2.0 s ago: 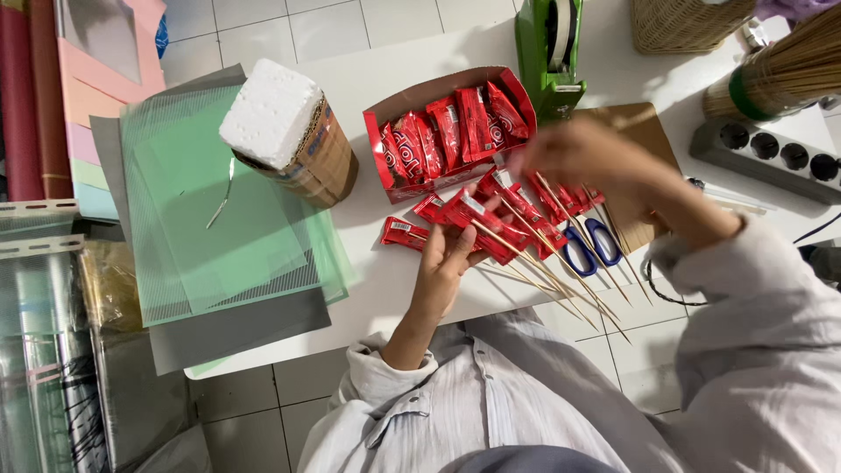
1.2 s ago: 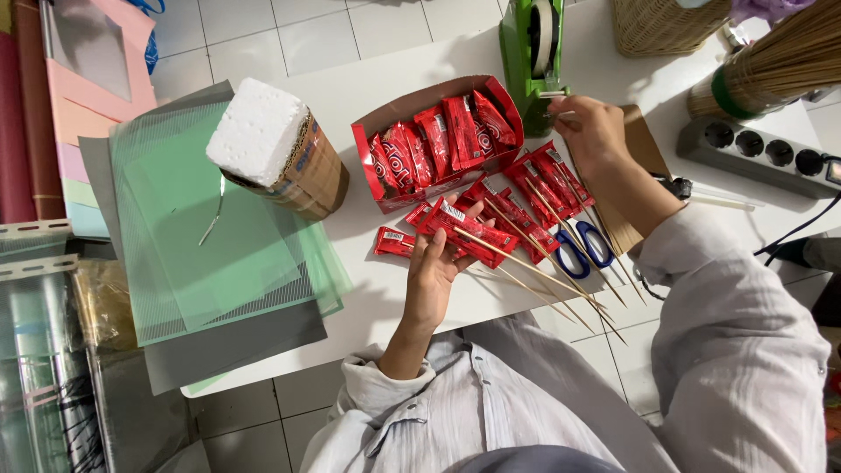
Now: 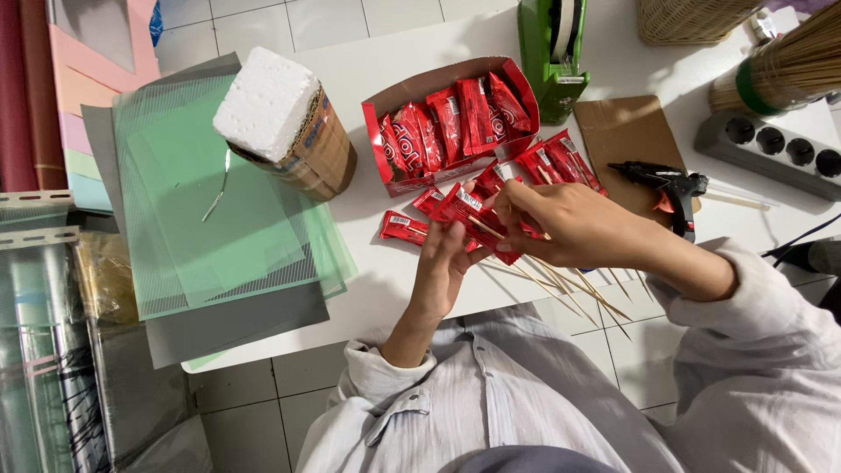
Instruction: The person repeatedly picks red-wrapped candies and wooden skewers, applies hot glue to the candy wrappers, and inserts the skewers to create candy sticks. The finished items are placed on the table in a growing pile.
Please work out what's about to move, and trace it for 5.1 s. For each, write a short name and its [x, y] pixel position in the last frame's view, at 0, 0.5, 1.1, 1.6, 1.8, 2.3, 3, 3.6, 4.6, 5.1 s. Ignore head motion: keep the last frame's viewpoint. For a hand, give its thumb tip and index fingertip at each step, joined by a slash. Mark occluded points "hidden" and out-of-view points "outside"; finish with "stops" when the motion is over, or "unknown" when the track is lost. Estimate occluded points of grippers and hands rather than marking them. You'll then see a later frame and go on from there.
red candy bar on a skewer: [478, 221] [469, 229] [419, 246] [441, 209] [437, 208] [503, 193] [503, 193] [520, 192] hidden hidden
red candy bar on a skewer: [405, 229] [405, 229] [407, 236] [409, 240] [408, 241] [409, 232] [396, 243] [392, 245] [397, 254] [397, 254]
red candy bar on a skewer: [430, 201] [430, 201] [430, 201] [430, 201] [430, 201] [430, 201] [434, 211] [443, 216] [430, 220] [430, 220]
red candy bar on a skewer: hidden hidden [480, 206] [480, 206] [480, 206] [480, 206] [480, 206] [480, 206] [462, 205] [456, 209]
left hand: [458, 228]/[463, 197] [481, 246]/[463, 198] [382, 277]/[375, 227] [436, 261]/[420, 243] [436, 261]/[416, 244] [447, 255]/[431, 217] [458, 254]/[450, 219] [463, 249]/[455, 213] [519, 261]/[499, 228] [512, 246]/[495, 223]
right hand: [505, 245]/[507, 217] [501, 246]/[522, 224] [529, 287]/[522, 278] [538, 263]/[533, 257] [536, 268]/[529, 260] [497, 299]/[486, 287] [496, 274]/[502, 266] [574, 244]/[573, 243] [592, 243]/[593, 245] [576, 252]/[578, 253]

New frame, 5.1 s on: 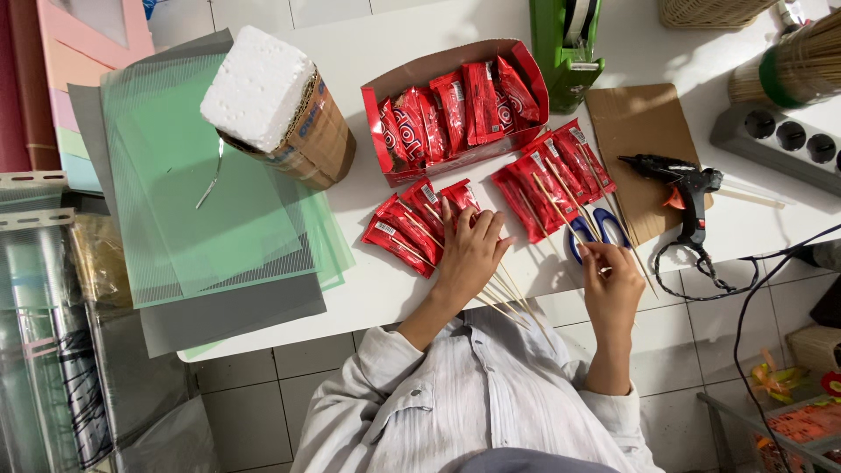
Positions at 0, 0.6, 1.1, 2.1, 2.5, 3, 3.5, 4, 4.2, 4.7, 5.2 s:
red candy bar: hidden hidden hidden hidden [479, 101] [479, 101] [476, 87] [541, 230] [538, 251] [573, 261] [579, 253]
left hand: [518, 240]/[500, 215] [532, 258]/[525, 236] [551, 258]/[553, 215] [578, 248]/[570, 204] [577, 248]/[572, 203] [470, 112]/[444, 109] [483, 104]/[458, 95] [511, 224]/[525, 220] [501, 247]/[529, 245] [561, 260]/[570, 265] [585, 252]/[585, 232]
right hand: [584, 247]/[586, 248] [601, 242]/[600, 241] [587, 238]/[593, 231] [624, 217]/[624, 212] [624, 208]/[628, 212] [622, 220]/[635, 213] [622, 233]/[621, 232] [585, 233]/[582, 197] [577, 241]/[576, 229] [637, 262]/[588, 214] [600, 229]/[607, 222]

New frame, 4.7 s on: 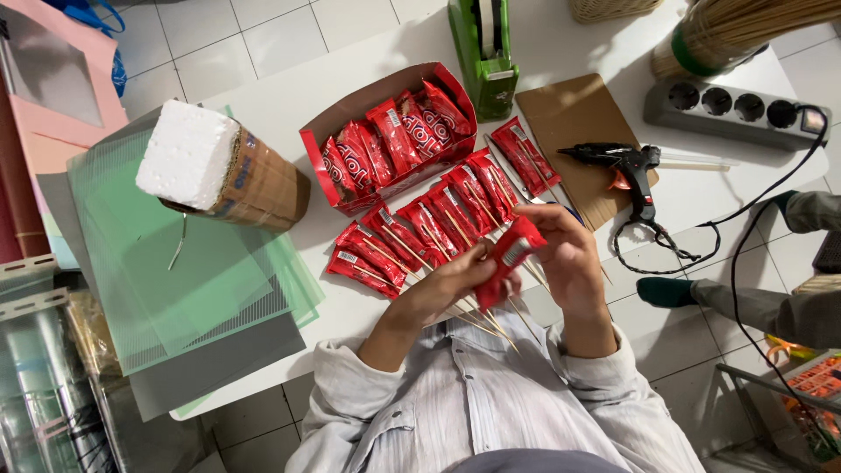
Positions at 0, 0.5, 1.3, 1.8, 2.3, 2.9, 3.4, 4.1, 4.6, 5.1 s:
black hot glue gun: [623, 159] [623, 159] [674, 160] [625, 286] [603, 276] [624, 283] [621, 274] [634, 160] [626, 162] [626, 162]
red candy bar: [509, 260] [520, 251] [529, 226] [519, 219] [514, 214] [508, 207] [501, 203] [513, 218] [544, 231] [544, 231]
left hand: [494, 261]/[511, 264] [525, 249]/[525, 230] [508, 211]/[523, 185] [489, 203]/[497, 168] [484, 205]/[503, 175] [467, 195]/[484, 163] [460, 191]/[475, 156] [464, 191]/[487, 170] [500, 208]/[515, 178] [501, 205]/[523, 182]
right hand: [563, 252]/[519, 213] [534, 224]/[540, 217] [657, 202]/[669, 189] [614, 293]/[621, 275] [598, 288]/[604, 269] [615, 295]/[619, 282] [614, 288]/[621, 269] [646, 178]/[653, 185] outside outside

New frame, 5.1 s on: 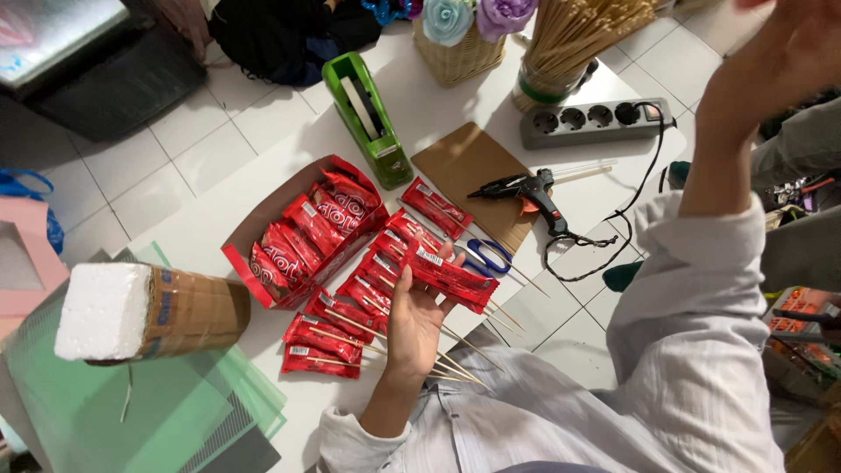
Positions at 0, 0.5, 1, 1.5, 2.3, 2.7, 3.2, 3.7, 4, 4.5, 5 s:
red candy bar: [451, 277] [414, 281] [362, 293] [353, 305] [320, 325] [322, 323] [321, 328] [330, 328] stops
wooden skewer: hidden [472, 149] [419, 288] [413, 299] [380, 320] [379, 320] [377, 329] [390, 344] [395, 348] [386, 352] [386, 346]
left hand: [405, 267]/[425, 239] [364, 277]/[387, 246] [311, 305]/[324, 267] [306, 317]/[314, 278] [272, 347]/[270, 306] [276, 346]/[274, 306] [269, 348]/[273, 305] [291, 339]/[300, 294] [312, 341]/[308, 297] [307, 344]/[293, 301] [288, 345]/[295, 297]
right hand: [788, 4]/[738, 39] [469, 148]/[480, 132] [433, 290]/[426, 290] [422, 302]/[414, 302] [375, 133]/[381, 141] [384, 155]/[389, 158] [399, 176]/[400, 173] [365, 338]/[306, 304] [345, 332]/[333, 308] [375, 172]/[396, 173] [373, 138]/[373, 140]

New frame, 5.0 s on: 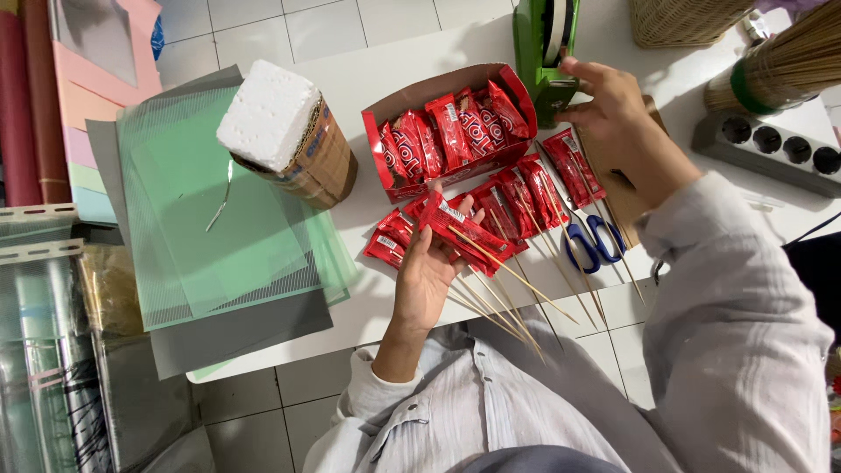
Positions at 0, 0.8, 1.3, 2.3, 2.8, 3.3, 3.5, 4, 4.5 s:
red candy bar: [464, 233] [469, 233] [464, 235] [453, 240] [450, 243] [428, 238] [440, 236] [574, 165] [562, 183]
wooden skewer: [513, 273] [516, 276] [517, 284] [512, 287] [508, 288] [485, 251] [498, 250] [615, 208] [594, 227]
left hand: [426, 229]/[437, 189] [426, 227]/[437, 186] [424, 230]/[435, 190] [417, 237]/[427, 194] [466, 271]/[424, 198] [436, 247]/[385, 202] [449, 249]/[399, 204] [445, 244]/[431, 205] [425, 223]/[427, 201]
right hand: [568, 65]/[561, 68] [571, 145]/[562, 146] [500, 261]/[489, 254] [480, 265]/[455, 232] [476, 258]/[499, 231] [520, 276]/[517, 263] [532, 266]/[527, 256] [632, 244]/[639, 241] [609, 263]/[619, 262]

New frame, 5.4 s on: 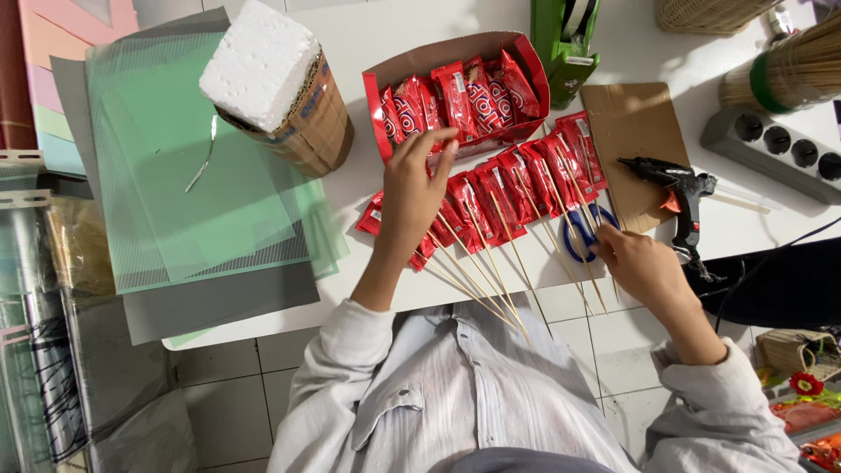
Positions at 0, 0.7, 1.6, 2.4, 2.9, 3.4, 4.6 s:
black hot glue gun: [677, 180] [677, 180] [677, 180] [677, 180] [693, 183] [794, 294] [658, 309]
red candy bar: [453, 101] [463, 86] [552, 267] [593, 239] [595, 248] [589, 222] [586, 230]
left hand: [454, 147]/[455, 131] [476, 100]/[445, 73] [542, 298]/[564, 289] [563, 207]/[588, 193] [580, 224]/[591, 194] [567, 201]/[582, 170] [550, 209]/[577, 179]
right hand: [598, 248]/[609, 249] [615, 242]/[626, 246] [592, 246]/[591, 251] [651, 247]/[637, 235] [685, 220]/[701, 207] [756, 311]/[759, 292] [646, 321]/[648, 306]

